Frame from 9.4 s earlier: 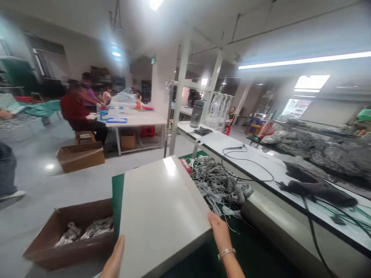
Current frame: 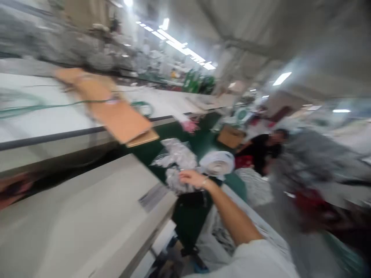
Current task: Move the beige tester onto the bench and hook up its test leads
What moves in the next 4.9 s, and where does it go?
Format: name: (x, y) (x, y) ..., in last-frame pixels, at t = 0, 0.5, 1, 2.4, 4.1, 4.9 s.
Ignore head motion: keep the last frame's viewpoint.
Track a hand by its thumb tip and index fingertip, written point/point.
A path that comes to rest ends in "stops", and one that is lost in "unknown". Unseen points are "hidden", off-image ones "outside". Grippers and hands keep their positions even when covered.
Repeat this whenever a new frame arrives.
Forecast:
beige cable tester: (81, 224) (81, 224) (81, 224) outside hidden hidden
black smartphone: (192, 199) (201, 204) hidden hidden hidden hidden
black power cord: hidden hidden (55, 168) outside (4, 209) (6, 214)
right hand: (180, 180)/(177, 176) (211, 199)/(208, 196) (144, 172)/(143, 170) outside outside/(11, 209) outside/(15, 206)

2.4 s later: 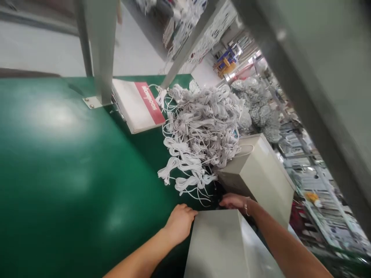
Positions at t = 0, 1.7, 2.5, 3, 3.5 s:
beige cable tester: (223, 249) hidden hidden hidden (229, 263)
black power cord: (217, 198) (210, 199) stops
right hand: (222, 203)/(226, 200) (209, 202)/(212, 204) (208, 203)/(212, 203) (209, 206)/(208, 206) (205, 199)/(210, 208)

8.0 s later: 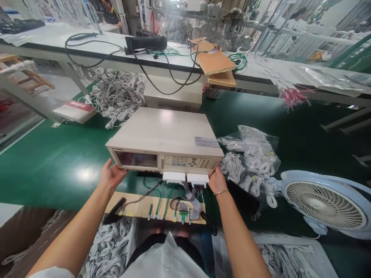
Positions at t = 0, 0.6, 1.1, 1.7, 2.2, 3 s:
grey ribbon cable: (181, 202) (180, 197) (148, 213) (141, 218) (155, 226) (185, 195)
grey ribbon cable: (195, 208) (193, 209) (192, 219) (195, 212) (197, 198) (205, 195)
left hand: (111, 160)/(122, 158) (178, 202)/(178, 197) (153, 220)/(158, 215) (129, 210)/(133, 208) (160, 214)/(160, 214) (189, 186)/(189, 182)
right hand: (218, 162)/(208, 159) (194, 203)/(196, 203) (192, 226)/(190, 220) (192, 205)/(185, 205) (196, 187)/(194, 191) (204, 185)/(206, 185)

